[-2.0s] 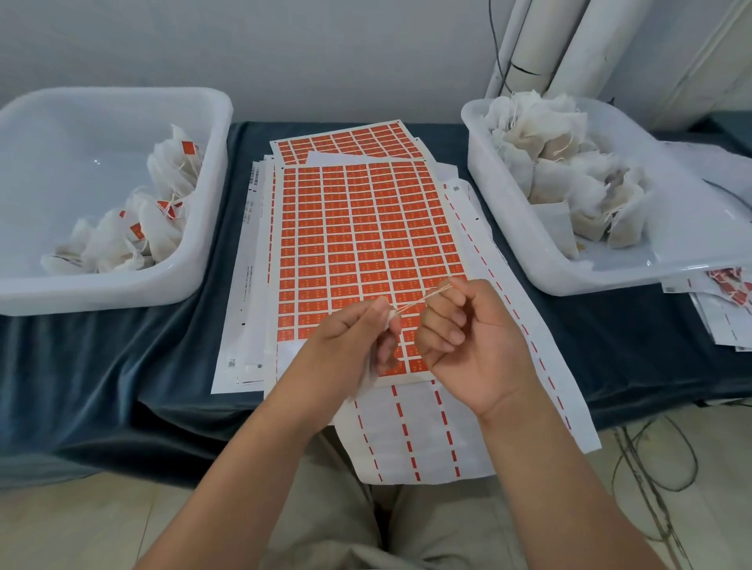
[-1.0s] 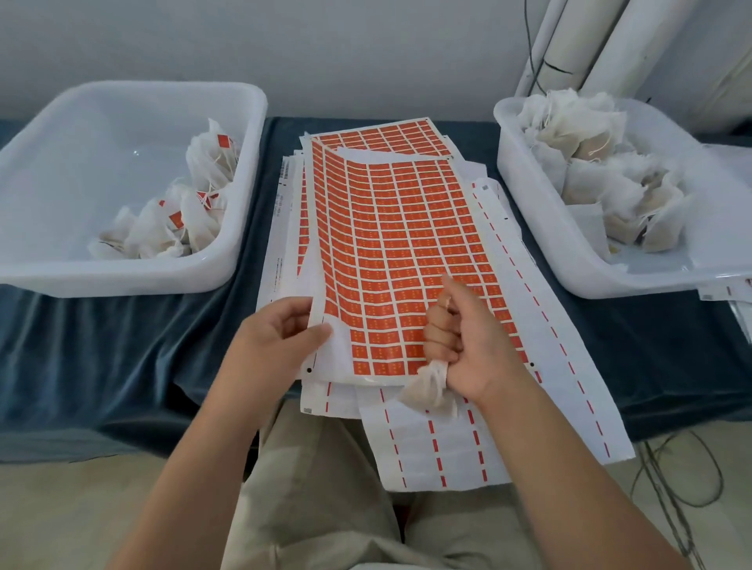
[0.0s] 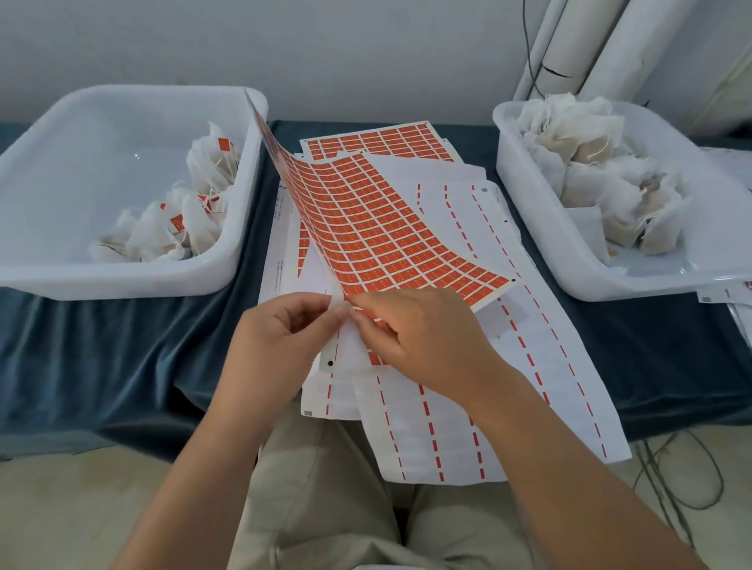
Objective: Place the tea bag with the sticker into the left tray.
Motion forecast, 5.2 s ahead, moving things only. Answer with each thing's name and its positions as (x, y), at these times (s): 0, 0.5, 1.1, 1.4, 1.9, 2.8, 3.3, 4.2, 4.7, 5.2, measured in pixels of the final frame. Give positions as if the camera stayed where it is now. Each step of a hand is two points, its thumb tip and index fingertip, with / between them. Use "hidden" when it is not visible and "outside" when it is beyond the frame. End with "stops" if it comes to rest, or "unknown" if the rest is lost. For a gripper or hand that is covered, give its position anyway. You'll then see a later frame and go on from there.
white tea bag: hidden hidden (425, 360) (440, 371) (435, 380) (375, 413) (368, 408) (358, 400) (355, 398) (359, 403)
sheet of orange stickers: (370, 239) (367, 239) (361, 236) (390, 251) stops
small orange sticker: hidden hidden (391, 276) (418, 274) (382, 276) (424, 322) (415, 320) (412, 331) (413, 334) (401, 326)
left hand: (340, 304)/(349, 304) (335, 305)/(350, 315) (310, 303)/(336, 304) (320, 303)/(299, 276) (376, 275)/(390, 281) (420, 309)/(432, 323) (409, 304)/(426, 331) (376, 330)/(392, 368) (404, 317)/(412, 319) (399, 309)/(404, 316)
right hand: (355, 318)/(356, 302) (354, 322)/(358, 297) (407, 267)/(397, 277) (441, 267)/(434, 267) (441, 292)/(410, 277) (437, 289)/(415, 276) (426, 299)/(408, 287) (427, 306)/(411, 288) (425, 304)/(408, 287) (420, 283)/(438, 234)

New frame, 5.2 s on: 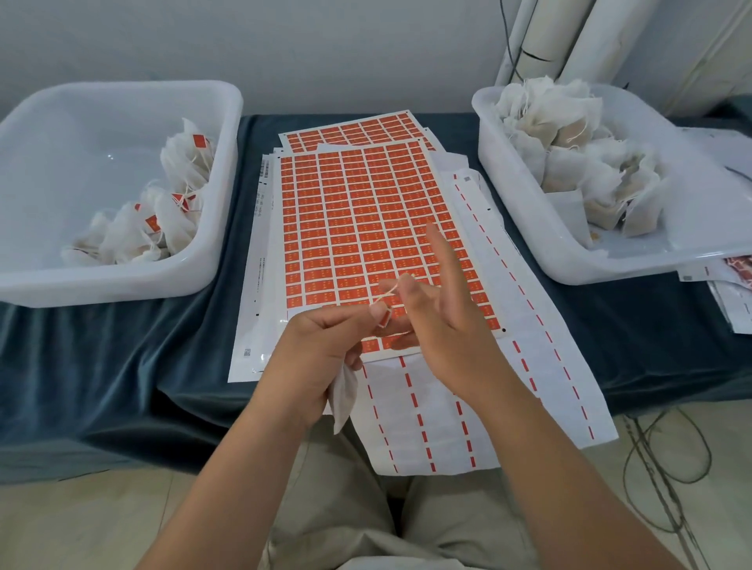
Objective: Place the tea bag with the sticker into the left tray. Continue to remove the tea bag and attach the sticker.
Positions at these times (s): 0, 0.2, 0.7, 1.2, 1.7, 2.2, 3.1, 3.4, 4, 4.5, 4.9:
white tea bag: (342, 396) (345, 393) (347, 394) (369, 382) (325, 362) (87, 256) (84, 241) stops
white tea bag: hidden hidden hidden hidden hidden hidden hidden hidden (487, 260) (395, 328) (393, 325)
small orange sticker: (383, 317) (373, 315) (383, 313) (384, 311) (336, 282) (249, 260) (92, 222) stops
left hand: (379, 300)/(386, 307) (370, 296)/(379, 305) (366, 297)/(379, 304) (371, 300)/(393, 304) (320, 268)/(344, 275) (122, 186)/(131, 203) (370, 309)/(365, 309) (353, 307)/(351, 308) (445, 300)/(429, 257) (404, 299)/(398, 294) (380, 281)/(383, 284)
right hand: (397, 273)/(414, 222) (363, 316)/(374, 312) (390, 303)/(380, 320) (392, 303)/(382, 317) (416, 290)/(382, 319) (384, 324)/(379, 337) (559, 219)/(588, 222) (576, 260)/(594, 265) (489, 250)/(486, 238) (417, 318)/(408, 302) (417, 309)/(416, 316)

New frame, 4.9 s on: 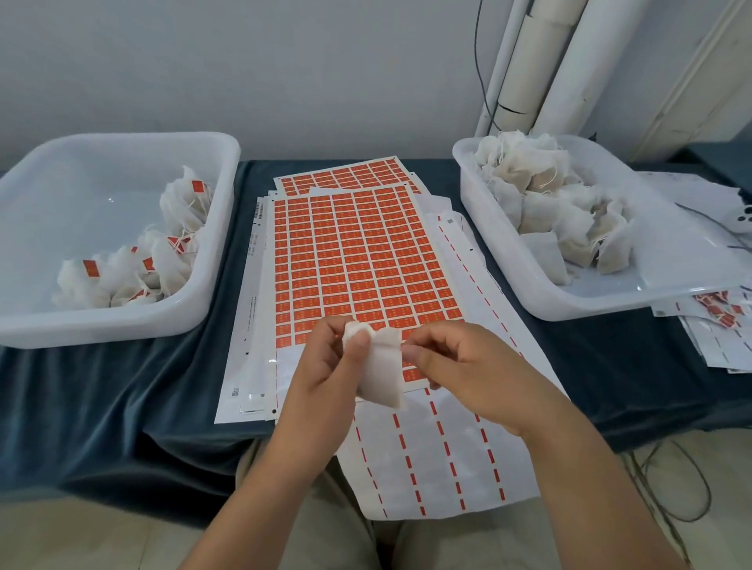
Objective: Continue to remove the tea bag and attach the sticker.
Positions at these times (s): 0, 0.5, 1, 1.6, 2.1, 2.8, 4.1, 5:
white tea bag: (377, 365) (381, 379) (377, 371) (372, 376) (396, 384) (393, 402) (393, 410) (398, 394)
left hand: (364, 323)/(367, 326) (384, 347)/(394, 344) (379, 334)/(404, 344) (390, 332)/(406, 365) (380, 342)/(398, 375) (244, 303)/(251, 317) (292, 323)/(279, 308) (315, 335)/(330, 328)
right hand: (400, 349)/(399, 356) (420, 314)/(421, 333) (422, 294)/(403, 314) (438, 291)/(429, 306) (454, 282)/(445, 293) (401, 306)/(402, 332) (391, 304)/(390, 328) (323, 333)/(324, 312)

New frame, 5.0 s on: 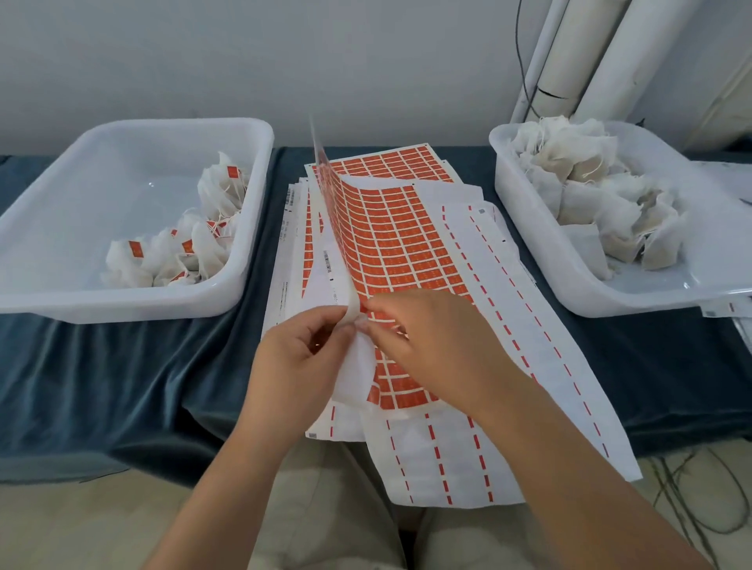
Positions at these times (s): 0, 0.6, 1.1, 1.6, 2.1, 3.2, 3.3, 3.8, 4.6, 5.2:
white tea bag: (430, 384) (436, 372) (438, 384) (421, 399) (415, 373) (378, 406) (375, 408) (371, 418) (361, 421) (367, 408)
sheet of orange stickers: (394, 276) (397, 285) (399, 292) stops
small orange sticker: hidden (384, 299) (421, 279) (371, 289) (412, 314) (419, 322) (418, 324) (412, 330) (412, 348) (405, 330)
left hand: (349, 321)/(364, 315) (328, 320)/(341, 329) (381, 318)/(381, 318) (358, 294)/(376, 293) (402, 311)/(409, 322) (395, 309)/(408, 326) (401, 315)/(415, 325) (414, 327)/(415, 333) (413, 338)/(415, 349) (397, 322)/(410, 328)
right hand: (358, 319)/(358, 299) (395, 291)/(391, 310) (440, 275)/(434, 299) (422, 314)/(401, 303) (424, 292)/(428, 268) (430, 299)/(428, 275) (427, 303)/(426, 280) (416, 307)/(417, 287) (422, 293)/(422, 265) (413, 324)/(411, 332)

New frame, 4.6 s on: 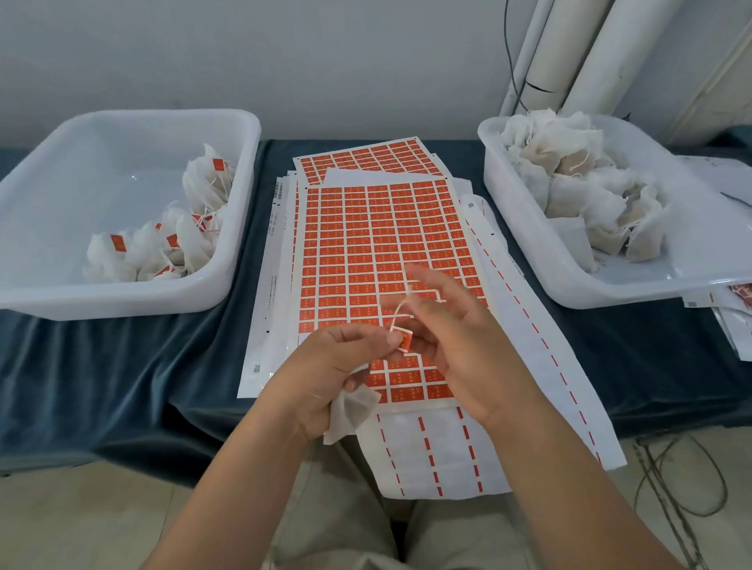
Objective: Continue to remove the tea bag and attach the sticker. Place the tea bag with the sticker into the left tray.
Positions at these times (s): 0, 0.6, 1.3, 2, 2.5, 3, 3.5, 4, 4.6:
white tea bag: (350, 413) (356, 400) (256, 314) (172, 243) (187, 248) (197, 245) (207, 242) stops
white tea bag: hidden hidden hidden hidden hidden hidden (614, 217) (635, 181) (587, 244)
small orange sticker: (401, 340) (394, 322) (398, 326) (166, 179) (196, 194) hidden hidden hidden hidden
left hand: (402, 329)/(404, 341) (386, 314)/(399, 320) (393, 309)/(404, 324) (151, 174)/(174, 187) (194, 189)/(186, 189) (201, 187)/(200, 195) (349, 285)/(353, 291) (398, 312)/(397, 323) (406, 330)/(415, 325)
right hand: (410, 285)/(410, 256) (402, 316)/(400, 324) (406, 311)/(391, 327) (408, 331)/(389, 360) (493, 273)/(480, 290) (612, 196)/(614, 191) (622, 224)/(632, 227) (659, 173)/(667, 174) (611, 246)/(608, 220)

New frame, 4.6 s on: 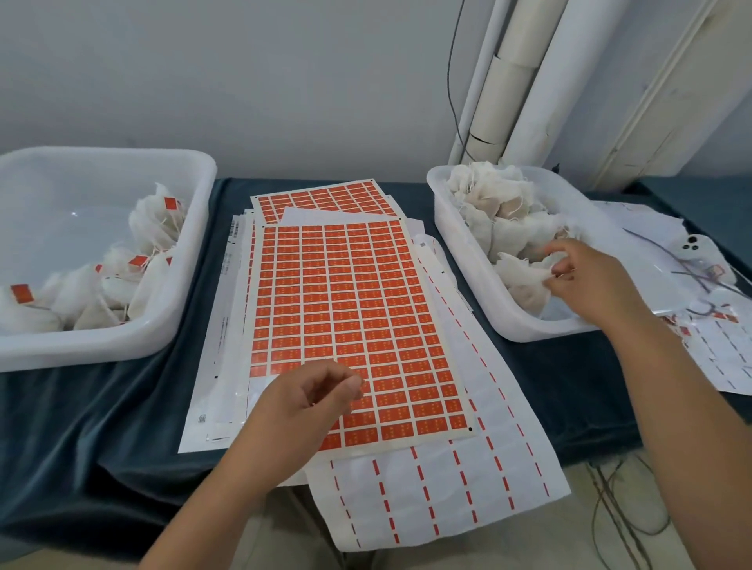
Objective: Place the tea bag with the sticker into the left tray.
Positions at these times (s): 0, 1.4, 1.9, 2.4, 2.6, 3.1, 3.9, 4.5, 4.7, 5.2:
white tea bag: (525, 282) (354, 370) (355, 382) (349, 425) (353, 422) (370, 421) (356, 429) hidden hidden hidden
left hand: (355, 374)/(365, 367) (353, 328)/(354, 326) (370, 338)/(373, 363) (347, 362)/(361, 400) (354, 356)/(376, 376) (203, 331)/(220, 333) (209, 320)/(231, 335) (273, 364)/(257, 337) (273, 359)/(278, 355) (272, 361)/(280, 363)
right hand: (545, 284)/(541, 261) (388, 334)/(378, 313) (404, 338)/(419, 375) (411, 339)/(421, 385) (422, 321)/(396, 334) (373, 329)/(368, 368) (343, 344)/(339, 382) (284, 352)/(299, 348) (280, 357)/(282, 337) (297, 336)/(311, 351)

